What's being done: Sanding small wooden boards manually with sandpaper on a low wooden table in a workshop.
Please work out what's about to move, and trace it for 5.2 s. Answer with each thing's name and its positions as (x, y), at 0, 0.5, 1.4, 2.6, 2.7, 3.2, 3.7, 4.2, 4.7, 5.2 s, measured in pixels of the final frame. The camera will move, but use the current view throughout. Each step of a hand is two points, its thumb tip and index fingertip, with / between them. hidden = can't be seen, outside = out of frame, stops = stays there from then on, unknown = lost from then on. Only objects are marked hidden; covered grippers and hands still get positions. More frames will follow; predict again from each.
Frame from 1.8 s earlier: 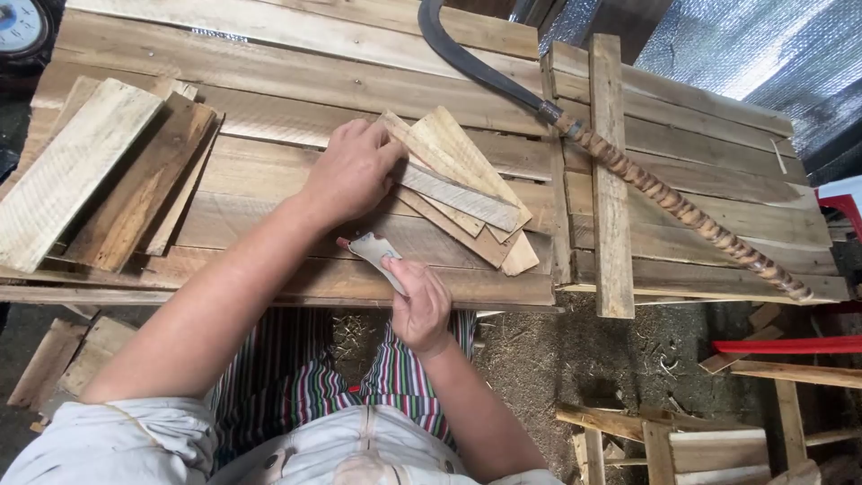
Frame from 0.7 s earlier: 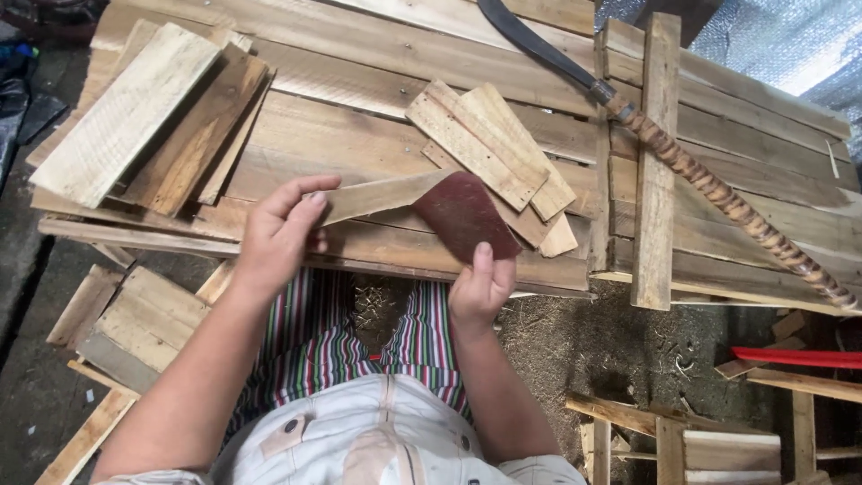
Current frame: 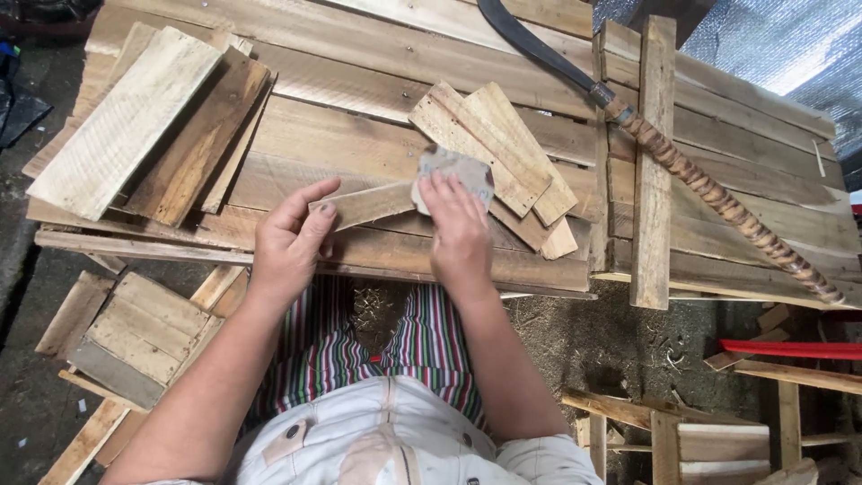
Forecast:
piece of sandpaper: (455, 179) (425, 195) (480, 196) (442, 200) (395, 190) (462, 188) (448, 195) (447, 204) (436, 229) (430, 224)
narrow grey-brown wooden board: (382, 203) (364, 203) (382, 214) (371, 216) (367, 220) (358, 215) (154, 112) (235, 171) stops
wide tan board with nail holes: (481, 145) (481, 145) (481, 145) (481, 145) (481, 145) (481, 145) (481, 145) (481, 145) (494, 157) (440, 166)
left hand: (330, 206)/(335, 180) (340, 217)/(326, 168) (336, 231)/(336, 197) (329, 229)/(319, 190) (325, 229)/(324, 196) (285, 217)/(285, 203) (128, 181)/(58, 151) (397, 166)/(408, 137) (425, 150)/(463, 106) (384, 183)/(374, 101)
right hand: (434, 209)/(422, 183) (413, 223)/(396, 201) (453, 224)/(436, 195) (426, 228)/(406, 202) (378, 232)/(353, 210) (448, 227)/(436, 196) (433, 229)/(418, 202) (460, 239)/(457, 215) (431, 254)/(430, 218) (439, 251)/(426, 239)

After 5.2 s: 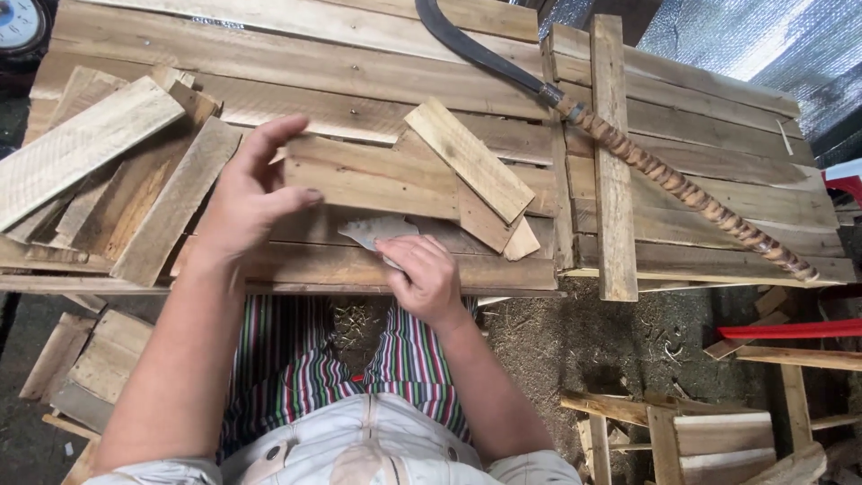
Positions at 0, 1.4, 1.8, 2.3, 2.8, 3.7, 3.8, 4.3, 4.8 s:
piece of sandpaper: (377, 236) (390, 221) (347, 202) (321, 246) (288, 234) (367, 230) (403, 214) (393, 237) (301, 264)
wide tan board with nail holes: (373, 178) (329, 222) (335, 222) (338, 218) (353, 225) (334, 229) (335, 229) (287, 223) (271, 239)
left hand: (317, 200)/(298, 120) (297, 265)/(261, 185) (292, 264)/(256, 183) (296, 262)/(260, 181) (293, 274)/(250, 188) (298, 271)/(260, 188) (294, 272)/(259, 193) (236, 262)/(186, 184) (184, 236)/(183, 185)
right hand: (388, 262)/(374, 252) (375, 246)/(360, 223) (345, 229)/(318, 209) (324, 280)/(291, 258) (279, 270)/(244, 245) (362, 265)/(338, 247) (395, 244)/(376, 221) (401, 267)/(383, 243) (336, 299)/(299, 268)

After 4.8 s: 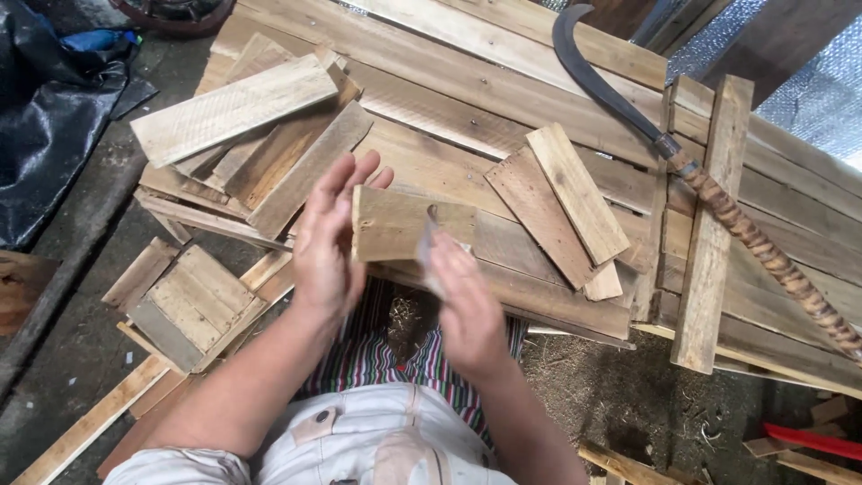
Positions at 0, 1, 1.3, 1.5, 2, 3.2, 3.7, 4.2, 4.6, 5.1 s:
piece of sandpaper: (428, 253) (485, 216) (428, 215) (408, 220) (426, 232) (482, 221) stops
wide tan board with nail holes: (411, 225) (395, 228) (416, 233) (472, 237) (381, 228) (235, 105) (256, 113) (243, 109) stops
left hand: (346, 204)/(351, 159) (373, 240)/(346, 169) (384, 256)/(370, 245) (371, 258)/(369, 253) (363, 224)/(357, 187) (148, 119)/(93, 78) (233, 175)/(150, 85) (216, 156)/(149, 97) (217, 151)/(155, 99) (304, 126)/(243, 43)
right hand: (449, 294)/(428, 257) (469, 235)/(458, 204) (416, 259)/(385, 226) (396, 259)/(381, 234) (403, 262)/(386, 238) (480, 259)/(463, 224) (477, 257)/(459, 226) stops

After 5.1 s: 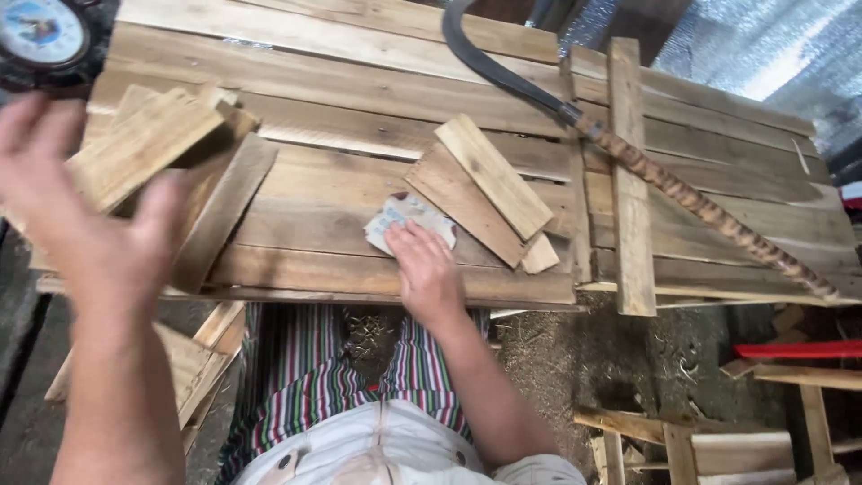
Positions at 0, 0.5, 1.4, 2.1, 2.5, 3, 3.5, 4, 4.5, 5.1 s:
piece of sandpaper: (408, 222) (421, 223) (415, 228) (404, 209) (236, 231) (326, 164) (364, 140) (330, 173) (314, 192) (339, 155)
yellowish wooden board: (493, 176) (502, 183) (323, 195) (277, 200) (309, 193) (310, 195) (315, 196) (303, 192) (310, 186) (291, 189)
left hand: (163, 172)/(63, 102) (458, 146)/(486, 125) (293, 225)/(254, 149) (264, 241)/(177, 190) (280, 233)/(231, 185) (278, 229)/(234, 172) (275, 221)/(260, 189) (251, 206)/(238, 183) (238, 200)/(227, 182) (283, 221)/(270, 191)
right hand: (404, 258)/(383, 236) (413, 259)/(399, 244) (412, 257)/(392, 240) (424, 223)/(425, 193) (240, 277)/(202, 262) (349, 208)/(323, 176) (371, 174)/(346, 149) (332, 201)/(309, 189) (319, 231)/(293, 214) (344, 190)/(313, 170)

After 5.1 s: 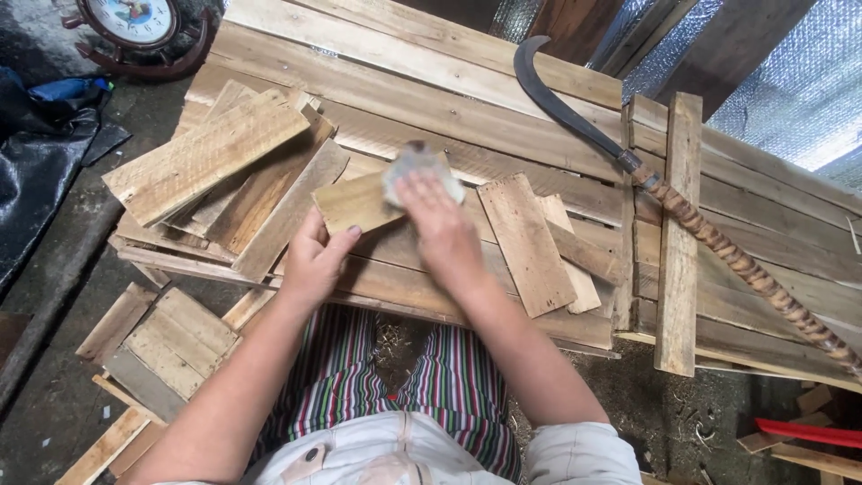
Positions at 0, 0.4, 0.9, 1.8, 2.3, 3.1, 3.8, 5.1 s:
piece of sandpaper: (422, 175) (455, 166) (461, 198) (363, 222) (338, 239) (445, 223) (509, 240) (560, 260)
yellowish wooden board: (370, 199) (394, 206) (399, 224) (360, 224) (413, 216) (351, 225) (292, 188) (292, 188)
wide pinkish-brown wooden board: (525, 244) (525, 244) (525, 244) (525, 244) (525, 244) (525, 244) (525, 244) (429, 223)
left hand: (358, 228)/(350, 198) (356, 241)/(359, 222) (346, 247)/(367, 211) (361, 258)/(331, 200) (370, 261)/(365, 231) (365, 249)/(318, 198) (304, 197)/(360, 183) (363, 194)/(373, 180)
right hand: (420, 208)/(395, 185) (462, 192)/(445, 162) (464, 215)/(444, 192) (371, 247)/(339, 225) (339, 268)/(303, 237) (441, 244)/(421, 218) (471, 272)/(453, 247) (511, 283)/(515, 257)

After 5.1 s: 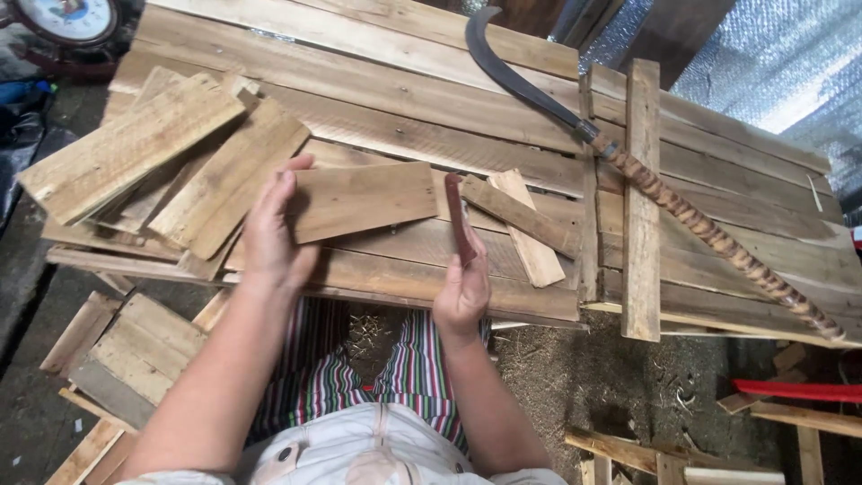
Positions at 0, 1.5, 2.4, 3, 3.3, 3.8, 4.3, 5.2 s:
piece of sandpaper: (458, 218) (379, 236) (391, 243) (391, 243) (391, 243) (391, 243) (416, 238) (349, 226)
wide pinkish-brown wooden board: (361, 201) (363, 203) (373, 202) (376, 202) (381, 202) (380, 202) (368, 194) (360, 198)
left hand: (291, 175)/(304, 160) (277, 182)/(310, 165) (281, 183)/(314, 165) (285, 182)/(322, 167) (282, 181)/(320, 166) (280, 180)/(319, 165) (308, 192)/(328, 169) (239, 187)/(318, 168)
right hand: (455, 258)/(457, 231) (428, 273)/(417, 258) (403, 223)/(401, 224) (427, 223)/(425, 226) (507, 235)/(513, 243) (416, 240)/(404, 239) (411, 295)/(447, 234) (348, 252)/(331, 226)

